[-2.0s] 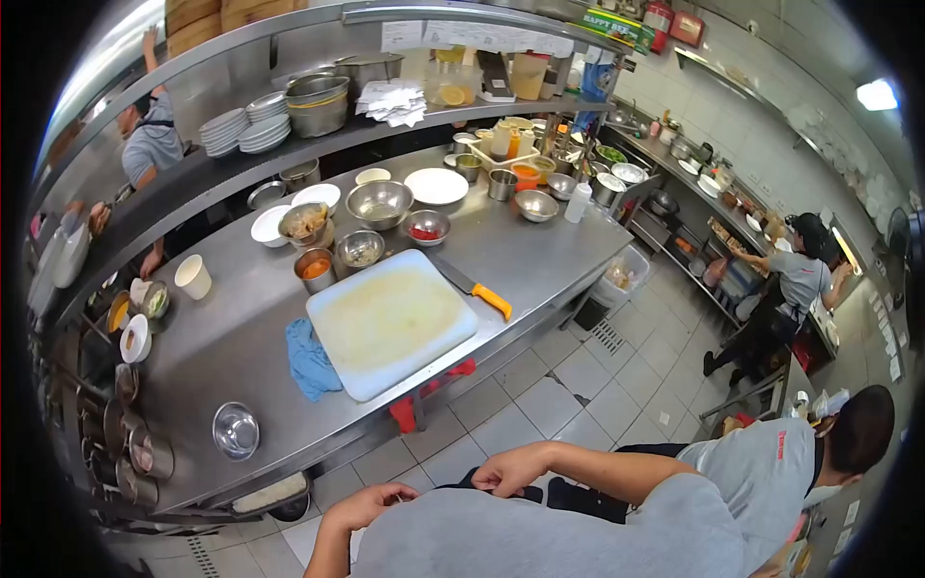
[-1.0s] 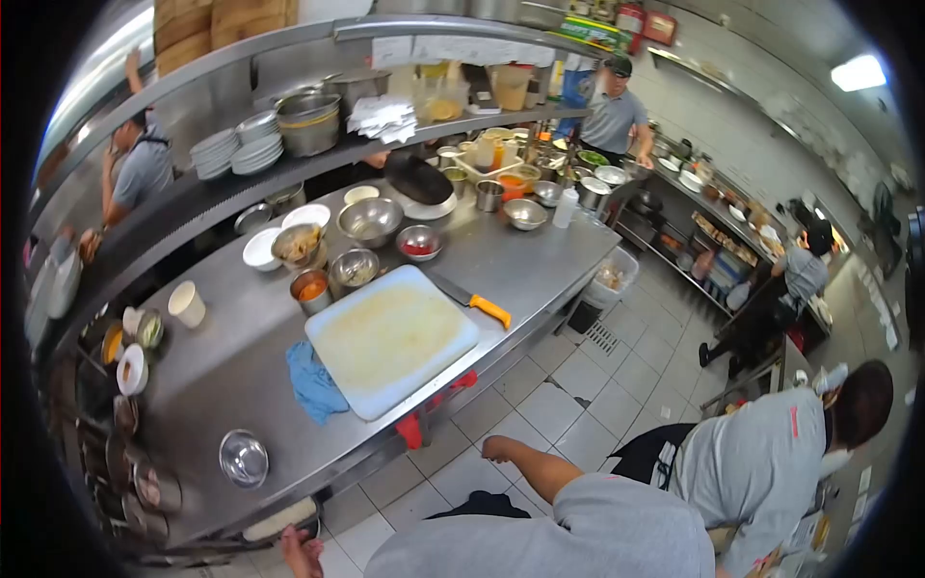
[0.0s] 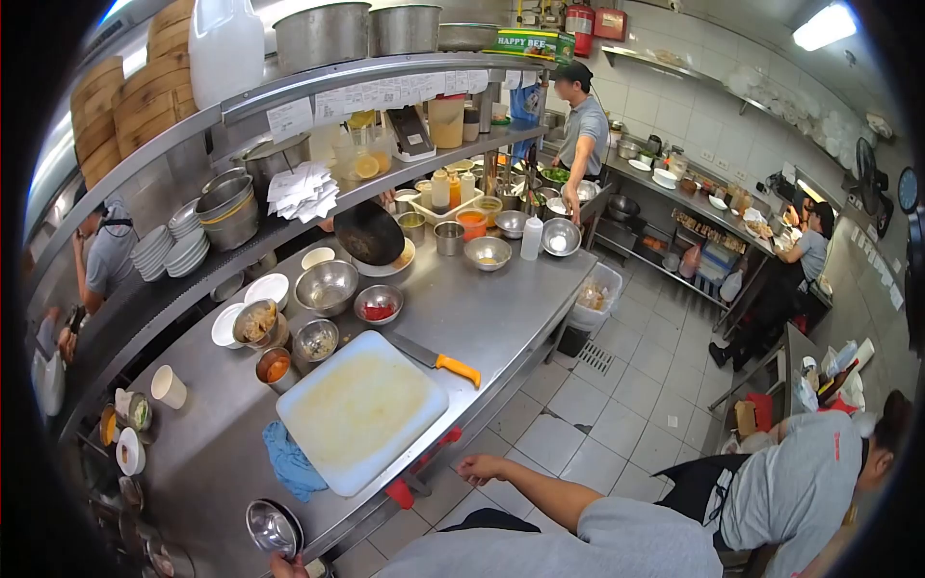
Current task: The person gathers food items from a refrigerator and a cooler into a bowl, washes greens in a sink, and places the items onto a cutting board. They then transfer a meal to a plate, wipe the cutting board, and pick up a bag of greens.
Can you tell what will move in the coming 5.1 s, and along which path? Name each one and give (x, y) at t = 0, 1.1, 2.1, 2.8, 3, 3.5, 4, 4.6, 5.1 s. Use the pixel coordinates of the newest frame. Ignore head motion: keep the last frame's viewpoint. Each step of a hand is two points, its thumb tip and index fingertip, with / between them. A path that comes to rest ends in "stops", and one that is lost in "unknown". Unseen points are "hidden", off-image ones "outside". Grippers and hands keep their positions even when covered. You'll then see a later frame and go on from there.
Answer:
small steel bowl: (270, 529) (270, 501) outside hidden hidden outside hidden hidden hidden
small steel bowl: (286, 522) (276, 488) (276, 488) (276, 488) (276, 488) (276, 488) (276, 488) hidden hidden
left hand: (271, 549)/(280, 544) (259, 516)/(270, 513) outside unknown
right hand: (460, 474)/(461, 475) (496, 464)/(498, 465) (309, 506)/(312, 502) outside outside unknown

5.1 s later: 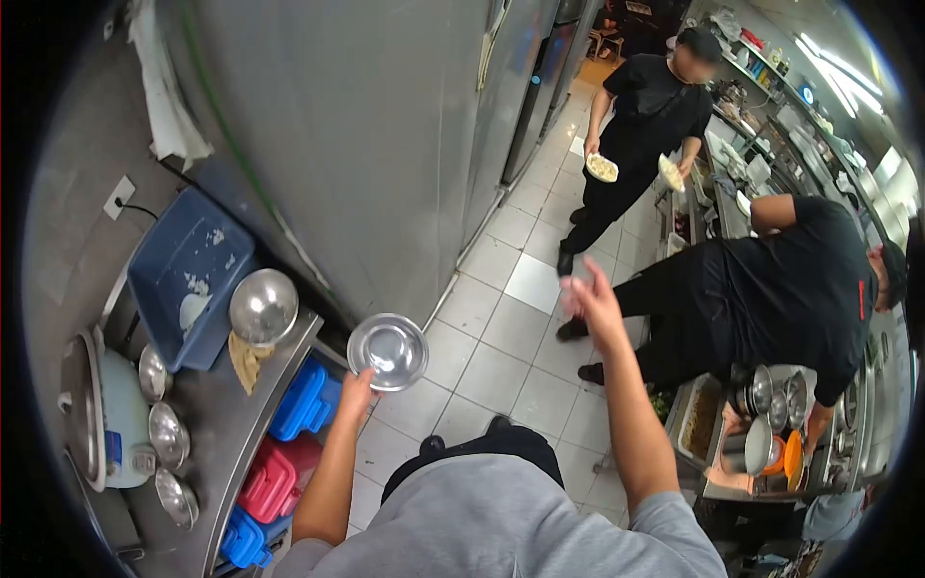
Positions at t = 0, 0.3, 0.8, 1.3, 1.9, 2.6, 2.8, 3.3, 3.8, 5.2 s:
small steel bowl: (387, 353) (402, 296) (424, 317) (466, 237) (465, 264) (469, 236) (468, 277) hidden hidden (489, 326)
gray refrigerator door with worn handle: (484, 130) (484, 130) (440, 121) (388, 88) (440, 68) (353, 109) (344, 130) (325, 475) (402, 413) (402, 413)
left hand: (370, 369)/(374, 366) (398, 317)/(399, 313) (429, 331)/(423, 330) (446, 238)/(444, 243) (440, 261)/(444, 255) (458, 237)/(455, 240) (464, 283)/(461, 291) (521, 331)/(516, 329) (546, 400)/(535, 396) (501, 330)/(500, 334)
right hand: (576, 284)/(585, 263) (536, 53)/(539, 41) outside/(502, 4) outside/(502, 3) (555, 6)/(552, 13) (518, 43)/(490, 43) (510, 54)/(495, 43) (508, 127)/(499, 134) (461, 220)/(445, 220) (347, 209)/(341, 199)

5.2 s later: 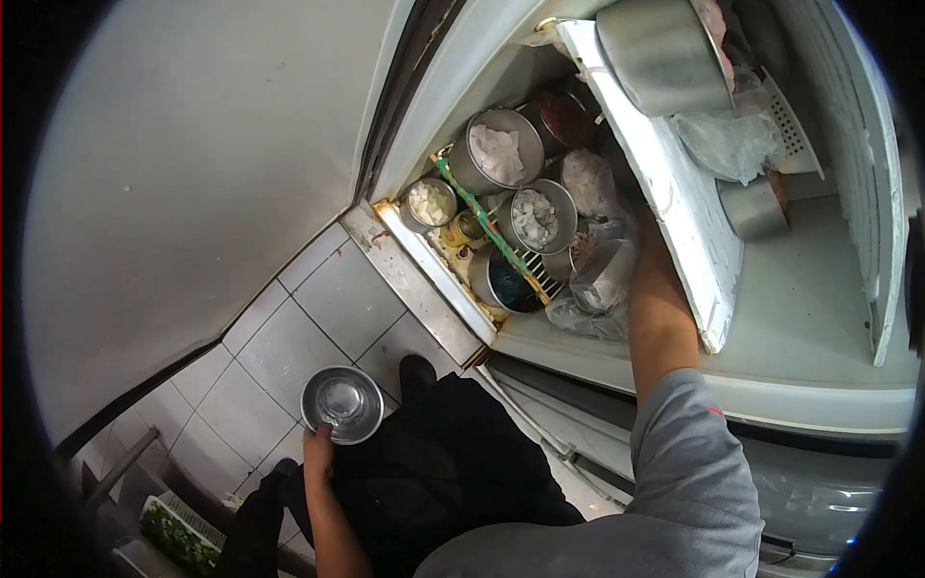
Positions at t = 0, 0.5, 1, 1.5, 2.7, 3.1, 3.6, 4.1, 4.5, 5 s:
small steel bowl: (343, 405) (344, 403) (360, 396) (475, 287) (414, 324) (421, 337) (402, 362) (464, 477) (596, 521) (604, 544)
round white food slices: hidden hidden hidden hidden (409, 321) (414, 335) (389, 363) (457, 478) (590, 523) (600, 546)
left hand: (325, 425)/(324, 418) (327, 422)/(325, 412) (344, 416)/(342, 408) (454, 309)/(442, 278) (395, 356)/(398, 337) (403, 371)/(403, 352) (386, 399)/(375, 373) outside unknown
right hand: (631, 206)/(648, 201) (634, 203)/(649, 198) (636, 206)/(649, 200) (641, 208)/(655, 199) (640, 195)/(649, 198) (639, 193)/(647, 194) (513, 301)/(517, 289) (508, 470)/(484, 444) (626, 517)/(611, 507) (629, 543)/(617, 533)

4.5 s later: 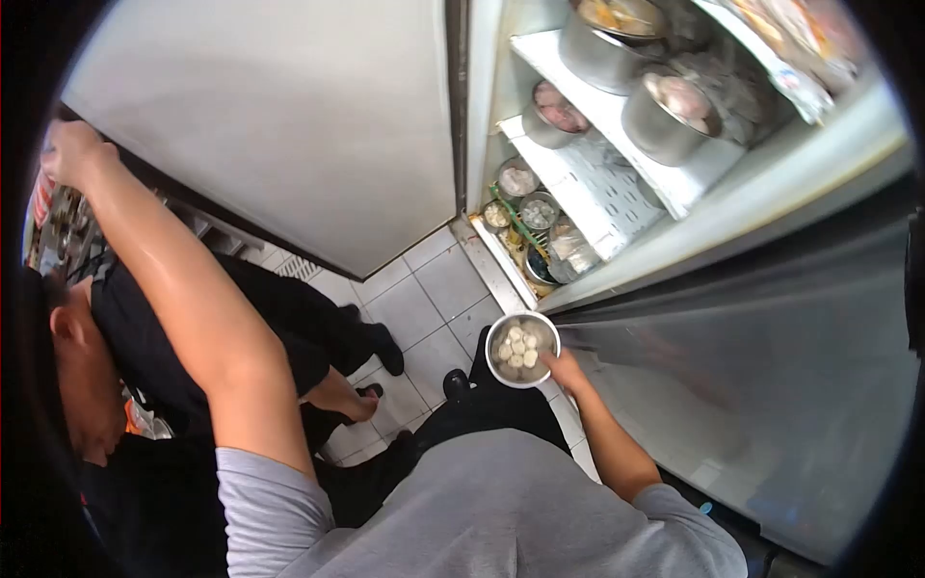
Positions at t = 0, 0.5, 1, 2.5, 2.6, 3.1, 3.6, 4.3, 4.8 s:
small steel bowl: (522, 350) (544, 408) (580, 427) outside outside outside outside outside outside
gray refrigerator door with worn handle: (289, 108) (286, 89) (305, 123) hidden hidden hidden hidden hidden hidden
round white food slices: (517, 348) (539, 407) (576, 429) outside outside outside outside outside outside
right hand: (541, 353)/(538, 351) (563, 416)/(560, 410) (597, 433)/(591, 427) outside outside outside outside outside outside

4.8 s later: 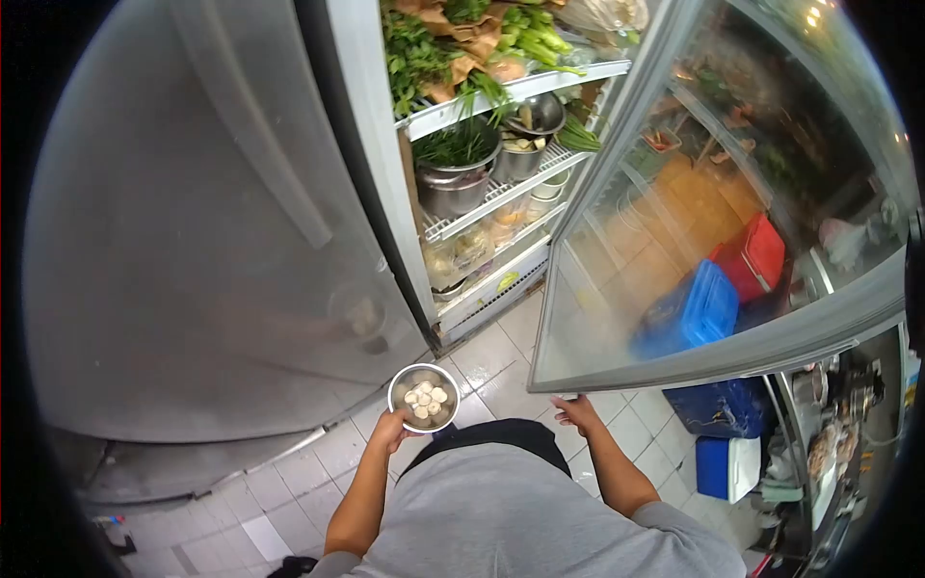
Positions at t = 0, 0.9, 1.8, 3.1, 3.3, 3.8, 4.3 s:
small steel bowl: (423, 397) (469, 370) (504, 401) (514, 403) hidden hidden hidden
round white food slices: (425, 399) (475, 374) (504, 400) (515, 406) hidden hidden hidden
glass cooler door: (715, 231) (831, 128) stops
left hand: (411, 415)/(415, 408) (465, 389)/(469, 394) (490, 402)/(484, 410) (501, 406)/(500, 412) unknown
right hand: (551, 404)/(567, 391) (557, 318)/(556, 316) (562, 386)/(565, 383) (591, 366)/(588, 371) (595, 372)/(593, 375) (637, 168)/(637, 153) outside

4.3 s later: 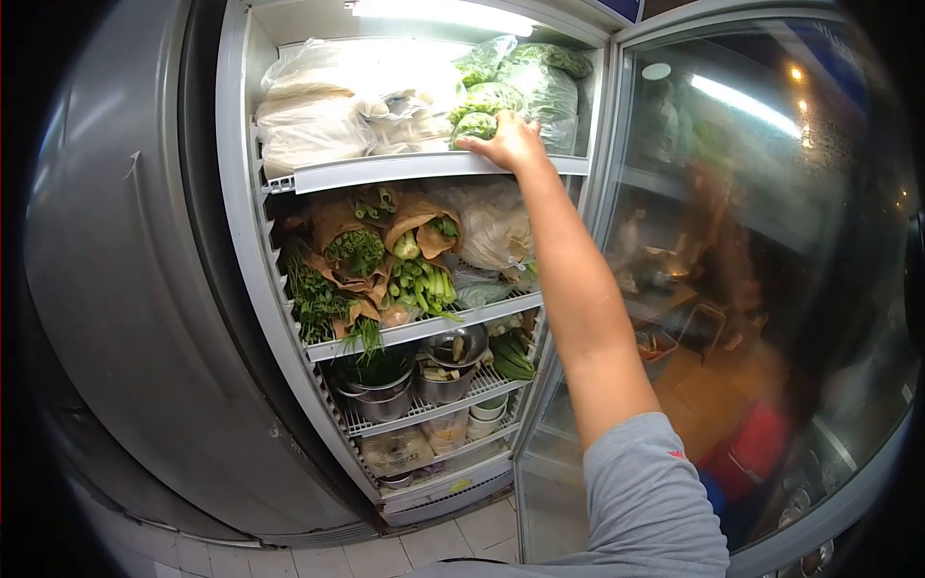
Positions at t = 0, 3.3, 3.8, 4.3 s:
small steel bowl: hidden hidden (376, 513) (452, 554)
round white food slices: hidden hidden (385, 511) (456, 556)
plastic bag of leafy greens: (543, 110) hidden (485, 437) outside

